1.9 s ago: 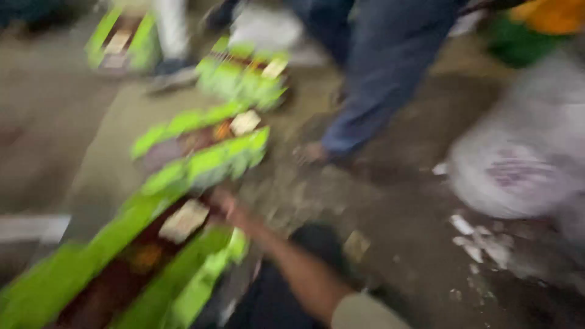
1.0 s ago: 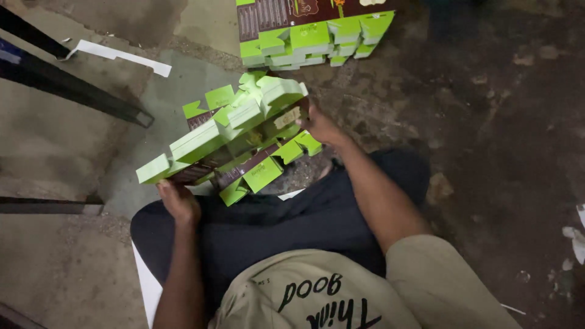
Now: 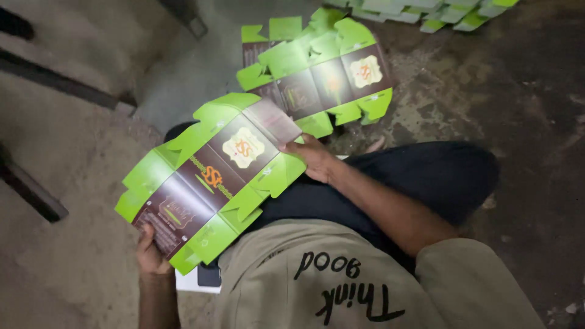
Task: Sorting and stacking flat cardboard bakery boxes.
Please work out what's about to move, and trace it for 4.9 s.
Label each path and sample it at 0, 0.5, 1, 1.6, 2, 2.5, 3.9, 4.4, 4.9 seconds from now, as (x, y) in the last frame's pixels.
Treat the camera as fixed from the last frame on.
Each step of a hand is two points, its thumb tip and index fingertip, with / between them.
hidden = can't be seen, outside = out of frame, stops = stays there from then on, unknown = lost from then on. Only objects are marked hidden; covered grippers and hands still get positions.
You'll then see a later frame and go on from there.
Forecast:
thick stack of flat green and brown bakery boxes: (212, 178) (175, 261) (214, 216) (225, 213) (225, 214) (223, 212) stops
left hand: (148, 224)/(156, 204) (125, 244)/(88, 235) (186, 172)/(174, 173) (192, 183)/(181, 185) (188, 181)/(176, 189) (184, 179)/(168, 181) (190, 178)/(181, 189) stops
right hand: (281, 146)/(274, 139) (235, 223)/(233, 205) (252, 229)/(255, 207) (298, 206)/(285, 180) (297, 200)/(294, 180) (293, 196)/(288, 173) (286, 209)/(282, 194) (282, 208)/(281, 197) (279, 218)/(276, 200)

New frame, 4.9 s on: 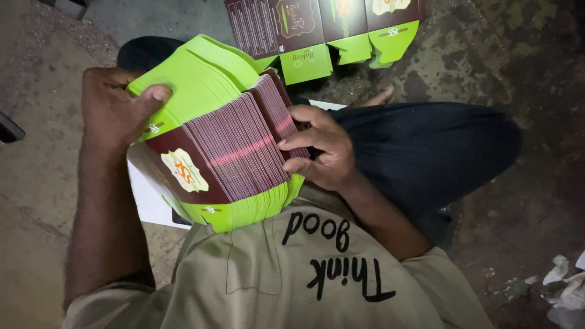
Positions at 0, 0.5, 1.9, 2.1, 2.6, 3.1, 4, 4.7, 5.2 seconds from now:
left hand: (166, 91)/(154, 108) (173, 94)/(157, 103) (179, 94)/(163, 103) (180, 92)/(161, 105) (181, 94)/(161, 99) stops
right hand: (287, 167)/(285, 143) (286, 163)/(286, 144) (279, 170)/(281, 157) (276, 177)/(278, 158) (281, 159)/(272, 135) (276, 175)/(280, 156) (271, 178)/(276, 164) (269, 178)/(273, 166) (264, 188)/(267, 170)

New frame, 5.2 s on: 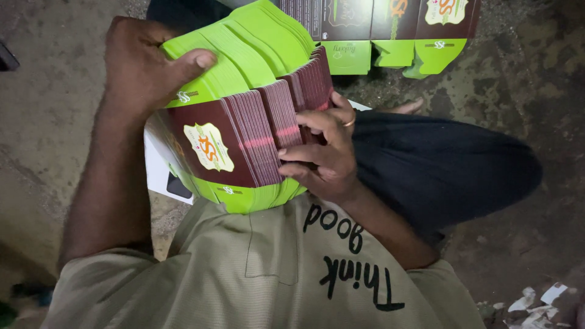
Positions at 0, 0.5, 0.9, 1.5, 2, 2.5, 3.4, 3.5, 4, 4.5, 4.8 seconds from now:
thick stack of flat green and brown bakery boxes: (240, 117) (239, 116) (237, 116) (235, 116) (236, 116) (235, 117) (239, 115) (239, 115) (243, 108) (221, 90) (231, 73)
single flat green and brown bakery box: (372, 20) (372, 20) (372, 20) (372, 20) (372, 20) (372, 20) (372, 20) (372, 20) (372, 20) (372, 20) outside
left hand: (207, 62)/(186, 63) (204, 63)/(183, 63) (198, 69)/(177, 70) (197, 65)/(182, 68) (200, 67)/(182, 68) (201, 64)/(187, 62) (206, 62)/(189, 58) (209, 61)/(191, 59) (214, 48)/(192, 49) (240, 13)/(209, 23) outside/(213, 4)
right hand: (279, 174)/(285, 157) (280, 154)/(300, 125) (271, 170)/(271, 140) (270, 164)/(276, 156) (267, 173)/(272, 161) (262, 178)/(268, 162) (264, 176)/(263, 168) (264, 174)/(259, 170) (263, 176)/(268, 156) (340, 49)/(345, 9) (361, 35)/(361, 31)

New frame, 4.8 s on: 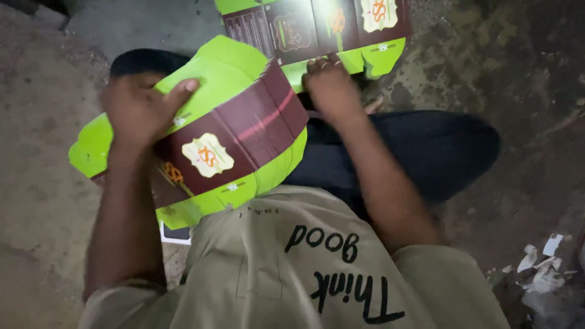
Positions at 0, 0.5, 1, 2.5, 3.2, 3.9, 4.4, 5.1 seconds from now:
thick stack of flat green and brown bakery boxes: (199, 146) (190, 160) (175, 183) (239, 30) (247, 30) (255, 17) outside outside
single flat green and brown bakery box: (315, 27) (346, 15) (164, 196) (251, 83) (248, 64) hidden hidden hidden
left hand: (195, 85)/(172, 90) (212, 85)/(186, 104) outside/(25, 172) (135, 58)/outside (110, 47)/(128, 3) (175, 50)/(157, 13) outside outside
right hand: (313, 84)/(312, 80) outside/(352, 2) (178, 243)/(177, 228) (352, 57)/outside (386, 60)/(408, 37) (353, 38)/outside outside outside

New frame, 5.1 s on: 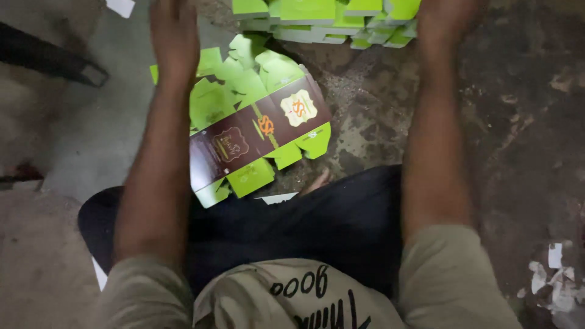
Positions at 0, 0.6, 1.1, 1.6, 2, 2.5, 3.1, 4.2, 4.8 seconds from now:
stack of flat green and brown bakery boxes: (256, 133) (250, 125) (252, 131) (232, 130) (220, 146) (166, 211) (158, 255) (200, 238) (200, 237)
left hand: (189, 21)/(187, 10) (195, 158)/(188, 146) (196, 160)/(195, 148) (163, 163)/(151, 145) (130, 166)/(135, 150) (80, 257)/(85, 240) (134, 211)/(105, 193) (160, 212)/(143, 210) (161, 210)/(144, 207)
right hand: (351, 43)/(352, 41) (313, 85)/(325, 70) (303, 87)/(306, 78) (313, 99)/(311, 71) (301, 122)/(296, 109) (256, 170)/(245, 154) (225, 229)/(211, 196) (270, 241)/(262, 223) (268, 233)/(264, 222)

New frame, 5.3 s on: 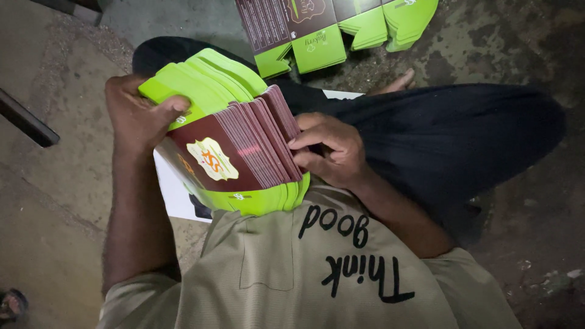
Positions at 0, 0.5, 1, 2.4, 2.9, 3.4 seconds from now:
right hand: (297, 162)/(294, 144) (294, 161)/(294, 144) (285, 167)/(284, 147) (277, 176)/(274, 156) (276, 172)/(274, 157) (279, 154)/(267, 130)

